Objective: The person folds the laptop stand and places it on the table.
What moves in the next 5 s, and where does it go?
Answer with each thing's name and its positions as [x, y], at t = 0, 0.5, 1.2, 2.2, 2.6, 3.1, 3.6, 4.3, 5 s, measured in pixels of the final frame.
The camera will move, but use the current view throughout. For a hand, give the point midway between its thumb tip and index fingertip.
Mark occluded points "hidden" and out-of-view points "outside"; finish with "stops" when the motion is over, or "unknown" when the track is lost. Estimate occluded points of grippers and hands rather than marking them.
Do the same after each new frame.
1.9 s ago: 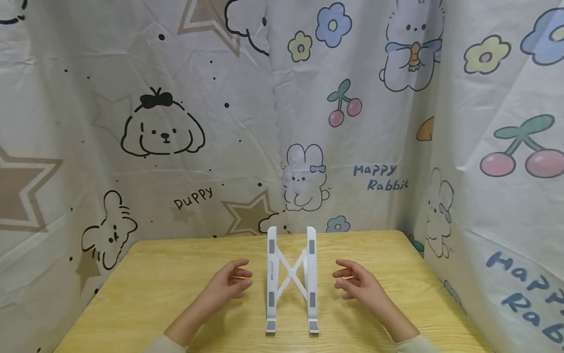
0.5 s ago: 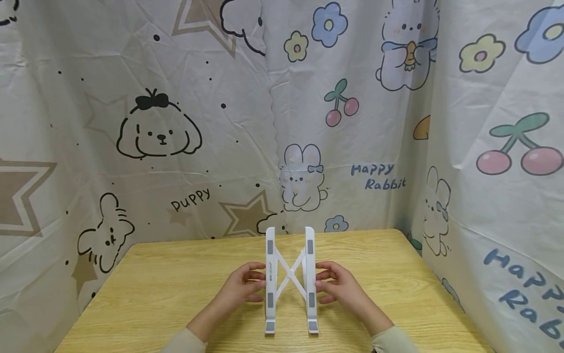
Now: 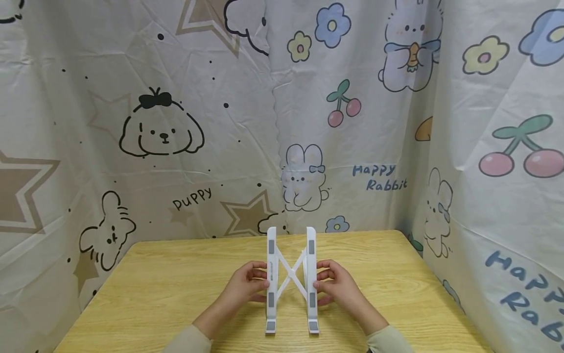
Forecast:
left hand: [269, 271] [270, 270] [272, 269] [275, 268] [276, 267] [278, 267] [282, 266] [284, 269] [280, 302]
right hand: [312, 271] [313, 271] [307, 270] [300, 269] [297, 269] [295, 269] [295, 269] [297, 269] [307, 230]

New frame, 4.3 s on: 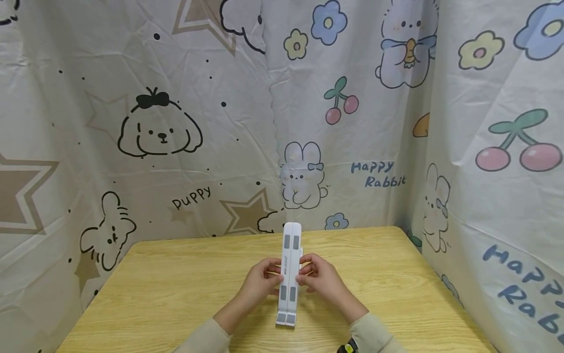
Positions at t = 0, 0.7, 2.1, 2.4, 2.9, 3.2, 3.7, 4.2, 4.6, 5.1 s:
white folding laptop stand: [290, 274] [290, 273] [296, 268] [296, 268] [300, 268] [302, 266] [302, 265] [304, 268] [306, 270] [306, 273]
left hand: [283, 266] [280, 299] [281, 291] [287, 296] [286, 291] [284, 287] [282, 284] [280, 283] [278, 280] [276, 276]
right hand: [297, 266] [306, 227] [305, 226] [304, 226] [310, 227] [315, 227] [313, 226] [320, 232] [322, 236] [323, 240]

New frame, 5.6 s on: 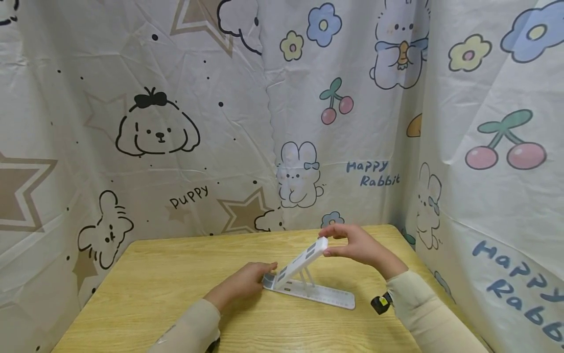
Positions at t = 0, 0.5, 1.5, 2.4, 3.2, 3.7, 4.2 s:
left hand: [270, 270] [281, 267] [295, 266] [297, 259] [294, 256] [289, 257] [288, 256]
right hand: [318, 243] [325, 251] [346, 288] [341, 293] [334, 296] [333, 299] [328, 297]

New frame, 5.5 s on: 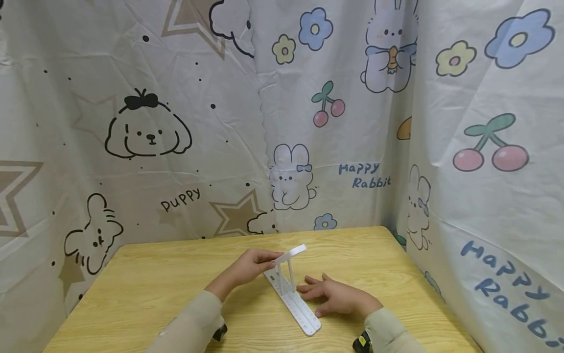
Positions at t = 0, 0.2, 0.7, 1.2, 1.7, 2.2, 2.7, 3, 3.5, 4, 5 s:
white folding laptop stand: [289, 287] [288, 288] [284, 291] [282, 291] [281, 292] [275, 294] [271, 294] stops
left hand: [280, 257] [279, 257] [275, 258] [275, 257] [274, 257] [270, 256] [264, 257] [262, 257] [261, 258] [259, 261] [262, 287]
right hand: [304, 301] [303, 302] [297, 302] [295, 301] [290, 303] [281, 303] [277, 302] [274, 302] [275, 299] [278, 282] [274, 290]

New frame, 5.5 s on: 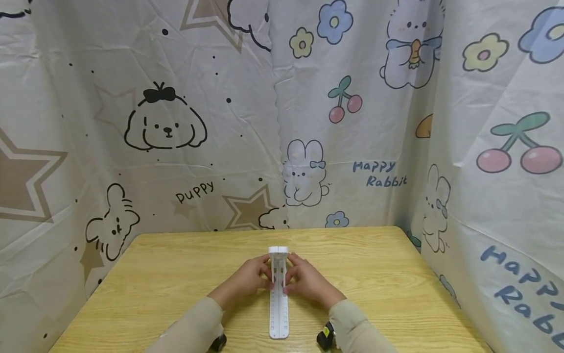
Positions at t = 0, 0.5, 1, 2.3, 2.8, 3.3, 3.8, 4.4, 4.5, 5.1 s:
left hand: [273, 281] [272, 278] [273, 272] [271, 264] [270, 259] [273, 256] [272, 261] [273, 266] stops
right hand: [286, 286] [286, 282] [284, 276] [281, 265] [282, 259] [280, 254] [281, 260] [281, 266] [281, 266] [280, 270]

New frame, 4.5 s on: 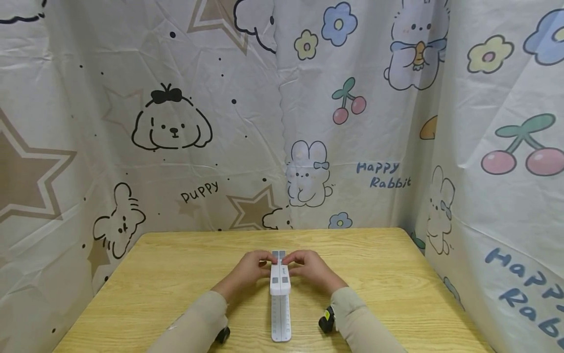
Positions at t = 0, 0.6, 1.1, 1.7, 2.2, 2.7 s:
left hand: [276, 265] [276, 269] [275, 272] [276, 277] stops
right hand: [284, 265] [284, 270] [283, 272] [284, 275] stops

